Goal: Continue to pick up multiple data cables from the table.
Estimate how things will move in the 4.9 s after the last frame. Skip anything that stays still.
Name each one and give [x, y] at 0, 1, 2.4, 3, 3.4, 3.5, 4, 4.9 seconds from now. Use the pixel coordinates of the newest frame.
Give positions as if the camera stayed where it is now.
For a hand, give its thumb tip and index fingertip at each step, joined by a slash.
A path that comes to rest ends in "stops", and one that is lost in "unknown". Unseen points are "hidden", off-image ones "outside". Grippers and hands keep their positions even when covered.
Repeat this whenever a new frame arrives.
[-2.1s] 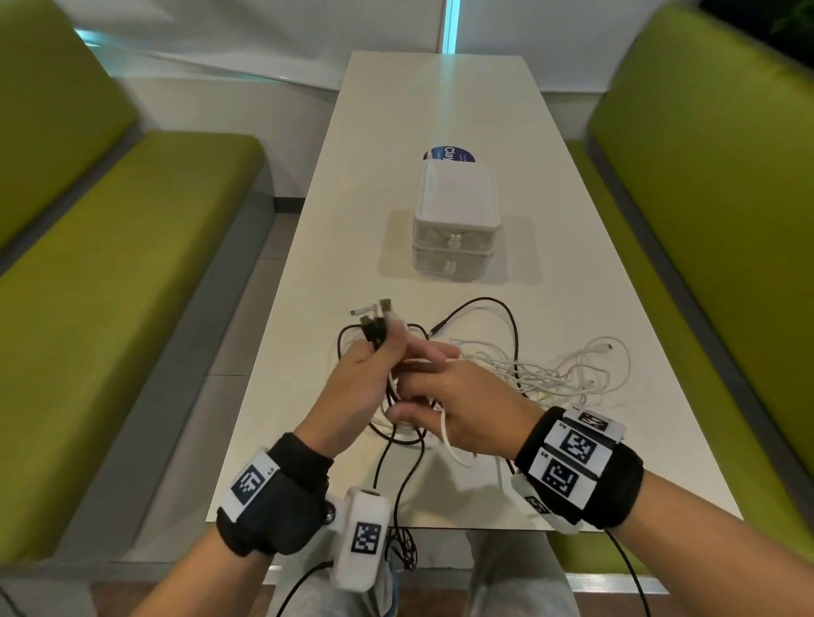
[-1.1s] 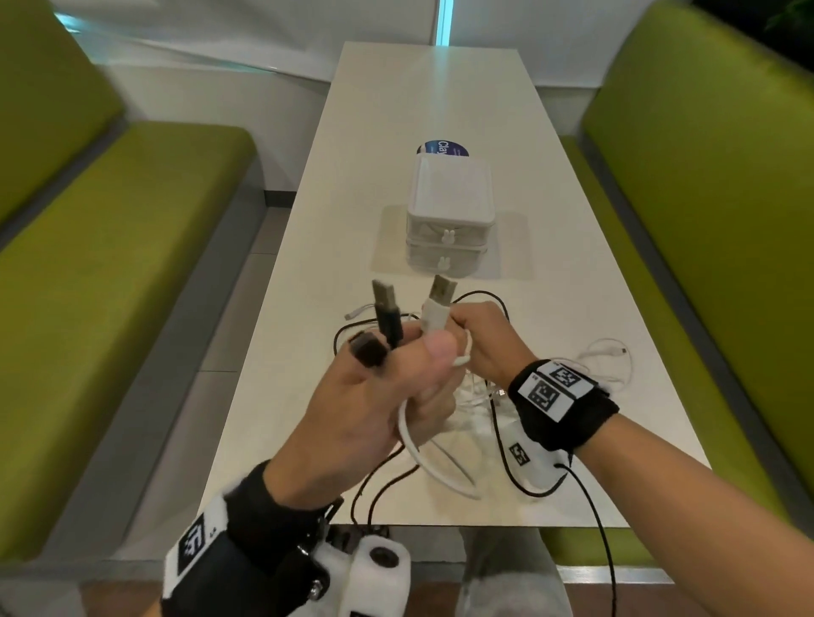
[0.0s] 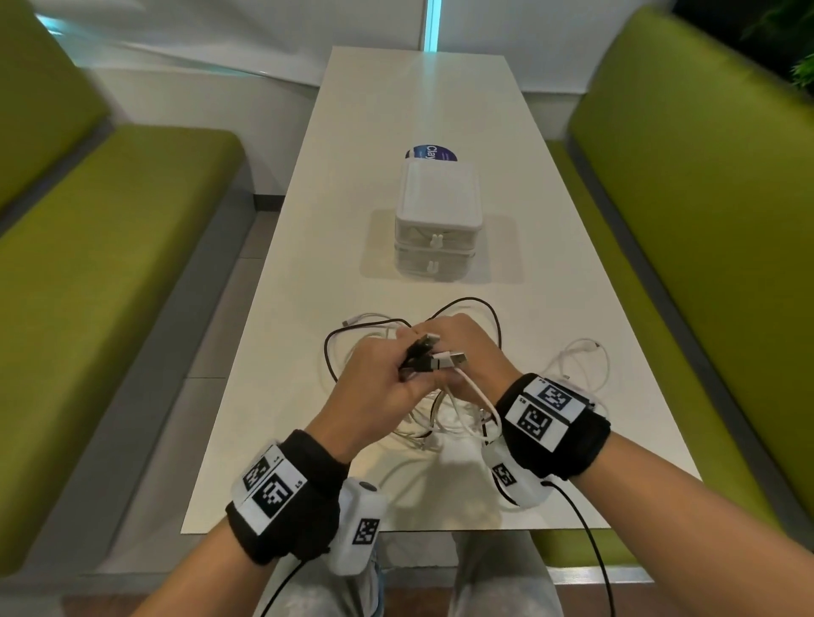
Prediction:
bunch of black and white USB cables: [424, 357] [357, 321] [356, 363] [345, 360] [303, 323] [293, 323] [278, 333] [270, 331]
tangle of white and black cables: [448, 401] [434, 387] [441, 392] [450, 392] [410, 398] [403, 396] [405, 399] [439, 385]
left hand: [461, 370]/[453, 354] [405, 322]/[407, 295] [409, 386]/[418, 393] [392, 403]/[411, 378] [329, 309]/[383, 324] [318, 309]/[371, 323] [301, 317]/[347, 340] [293, 311]/[339, 343]
right hand: [404, 344]/[418, 358] [445, 246]/[441, 307] [469, 454]/[494, 451] [423, 486]/[436, 503] [412, 354]/[403, 366] [394, 334]/[387, 340] [401, 359]/[395, 355] [428, 233]/[440, 247]

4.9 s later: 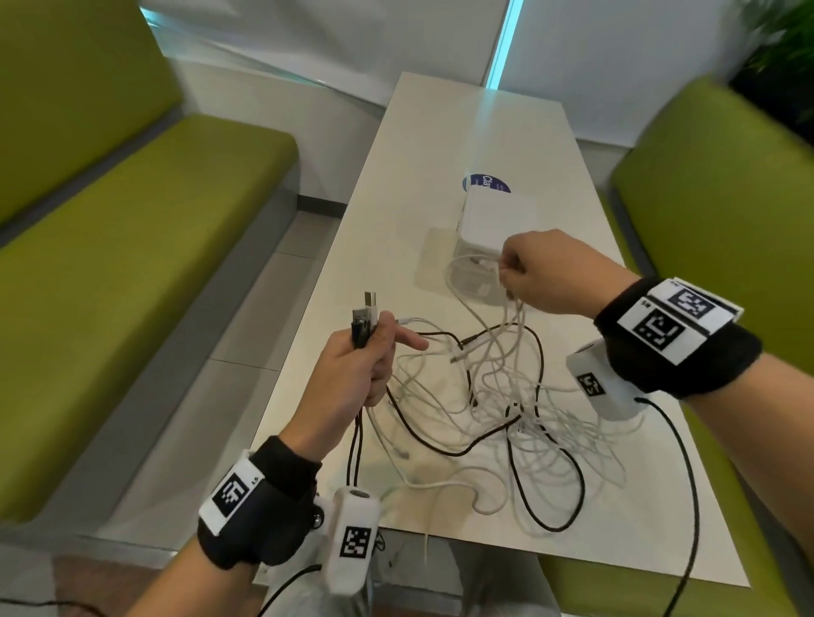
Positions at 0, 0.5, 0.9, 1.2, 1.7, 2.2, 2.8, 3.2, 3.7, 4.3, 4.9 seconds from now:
bunch of black and white USB cables: [364, 324] [420, 334] [440, 345] [461, 360] [429, 335] [438, 314] [387, 300] [370, 296] [470, 336] [296, 276] [495, 358]
tangle of white and black cables: [496, 401] [512, 416] [519, 418] [522, 418] [526, 414] [535, 420] [517, 423] [515, 419] [542, 437] [512, 414] [535, 435]
left hand: [388, 310]/[422, 346] [456, 326]/[481, 336] [456, 337]/[445, 371] [494, 351]/[477, 381] [470, 327]/[452, 358] [469, 297]/[491, 330] [404, 269]/[449, 311] [394, 259]/[421, 326] [496, 334]/[487, 343] [341, 242]/[380, 240] [492, 358]/[528, 325]
right hand: [508, 258]/[514, 273] [496, 306]/[504, 319] [510, 295]/[520, 313] [515, 292]/[515, 300] [549, 229]/[524, 243] [468, 304]/[453, 324] [472, 359]/[495, 390] [507, 349]/[521, 395] [497, 339]/[498, 386] [511, 349]/[524, 389] [493, 350]/[494, 375]

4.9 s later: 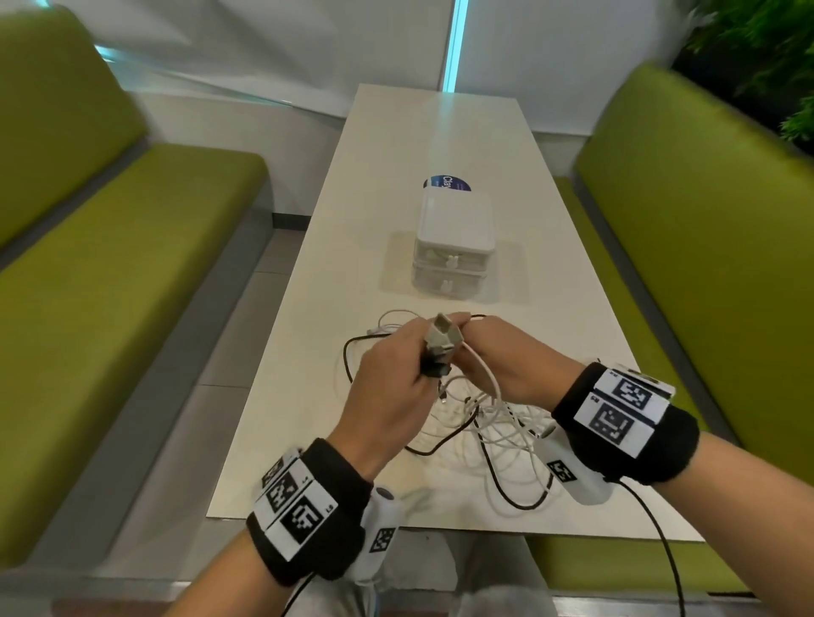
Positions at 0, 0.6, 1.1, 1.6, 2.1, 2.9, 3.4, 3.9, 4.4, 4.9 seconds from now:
bunch of black and white USB cables: [439, 346] [402, 321] [445, 325] [448, 322] [356, 271] [425, 400] [361, 366] [339, 369] [351, 360] [432, 369]
tangle of white and black cables: [477, 413] [475, 398] [479, 405] [485, 407] [468, 417] [470, 416] [470, 416] [438, 398] [429, 374] [484, 445]
left hand: [436, 347]/[466, 311] [434, 301]/[448, 326] [454, 326]/[481, 272] [456, 322]/[483, 285] [408, 260]/[409, 263] [449, 416]/[471, 443] [368, 371]/[392, 398] [355, 366]/[377, 402] [371, 351]/[401, 366] [421, 373]/[438, 385]
right hand: [441, 340]/[444, 364] [456, 329]/[461, 348] [464, 292]/[465, 318] [451, 321]/[443, 334] [447, 341]/[465, 377] [480, 503]/[443, 453] outside/[470, 607] [392, 439]/[405, 433] [403, 394]/[407, 407] [443, 355]/[444, 352]

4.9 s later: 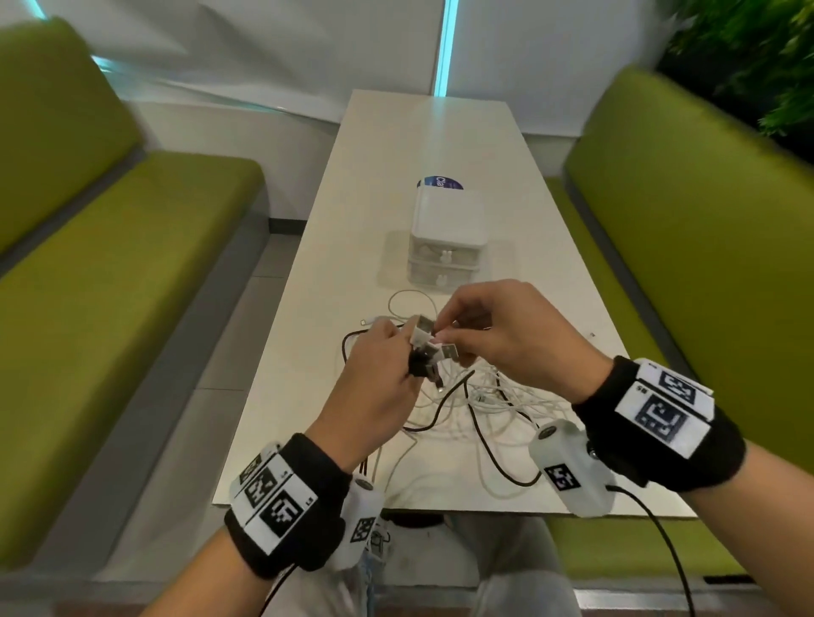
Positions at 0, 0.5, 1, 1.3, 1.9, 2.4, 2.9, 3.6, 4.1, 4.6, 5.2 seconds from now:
bunch of black and white USB cables: [427, 352] [376, 303] [345, 311] [427, 337] [392, 302] [450, 371] [446, 370] [357, 324] [374, 343] [402, 341] [358, 302]
tangle of white and black cables: [473, 401] [476, 382] [456, 386] [463, 397] [469, 389] [474, 407] [474, 407] [457, 391] [460, 390] [468, 390] [450, 384]
left hand: [417, 356]/[434, 367] [414, 277]/[417, 339] [411, 314]/[383, 356] [455, 333]/[447, 356] [437, 305]/[463, 320] [459, 369]/[477, 339] [476, 382]/[478, 354] [426, 323]/[438, 318] [411, 339]/[420, 339] [433, 344]/[425, 298] [402, 293]/[410, 299]
right hand: [437, 336]/[438, 333] [398, 403]/[402, 410] [436, 343]/[461, 359] [440, 329]/[450, 350] [442, 348]/[451, 378] [459, 364]/[444, 373] [457, 367]/[459, 378] [451, 328]/[450, 344] [468, 291]/[458, 304] [474, 249]/[454, 257] [425, 367]/[431, 356]

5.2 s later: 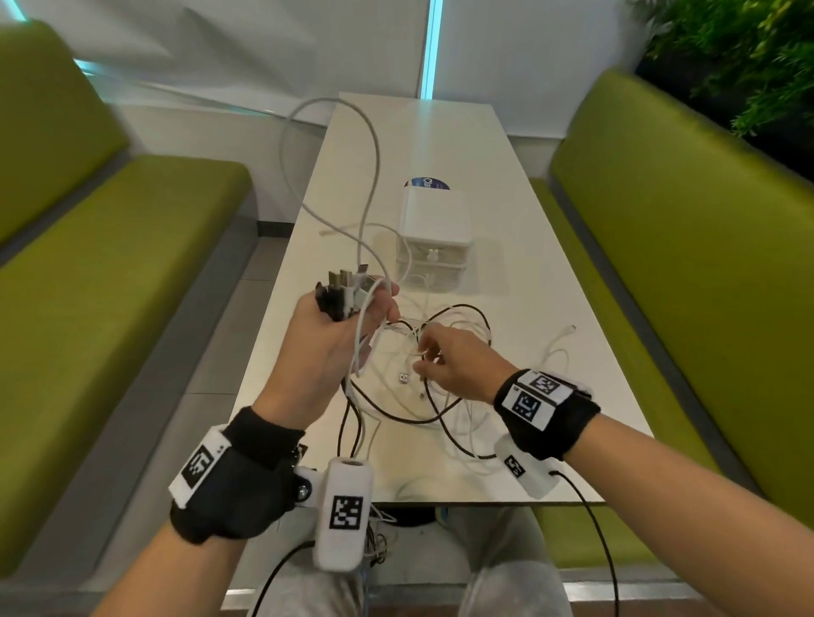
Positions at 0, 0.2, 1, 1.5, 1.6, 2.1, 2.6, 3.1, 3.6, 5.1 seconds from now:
bunch of black and white USB cables: [343, 296] [351, 312] [364, 352] [358, 335] [357, 338] [333, 321] [299, 311] [323, 316] [278, 294] [349, 313]
tangle of white and black cables: [435, 375] [441, 380] [441, 380] [441, 380] [441, 380] [441, 380] [441, 380] [441, 380] [441, 380] [446, 348]
left hand: [386, 287]/[394, 293] [391, 314]/[400, 319] [391, 358]/[391, 369] [388, 332]/[396, 359] [387, 335]/[389, 360] [363, 300]/[394, 331] [328, 285]/[370, 345] [358, 293]/[381, 373] [311, 263]/[347, 348] [379, 291]/[400, 350]
right hand: [412, 362]/[419, 352] [407, 334]/[423, 284] [459, 485]/[447, 463] [391, 487]/[378, 456] [399, 449]/[382, 427] [415, 404]/[405, 432] [447, 393]/[462, 407] [463, 492]/[448, 456] [461, 545]/[446, 562] [439, 385]/[432, 390]

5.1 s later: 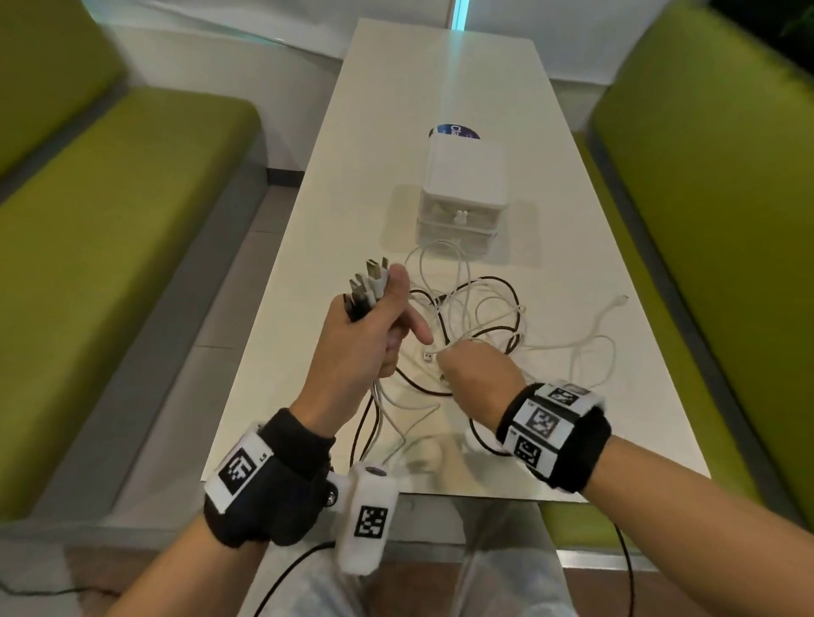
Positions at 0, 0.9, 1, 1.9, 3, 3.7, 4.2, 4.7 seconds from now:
bunch of black and white USB cables: [366, 291] [424, 278] [417, 282] [401, 303] [440, 343] [403, 351] [442, 256] [328, 309]
tangle of white and black cables: [473, 328] [486, 386] [484, 388] [480, 388] [473, 391] [462, 379] [474, 316] [457, 344]
left hand: [405, 266]/[426, 339] [459, 254]/[475, 298] [452, 257]/[458, 316] [482, 306]/[392, 340] [454, 339]/[471, 346] [387, 353]/[424, 303] [429, 251]/[457, 196] [305, 321]/[339, 317]
right hand: [461, 368]/[453, 373] [464, 243]/[453, 240] [466, 271]/[450, 247] [451, 322]/[459, 351] [438, 334]/[448, 359] [426, 342]/[454, 361] [461, 229]/[469, 211] [423, 304]/[461, 320]

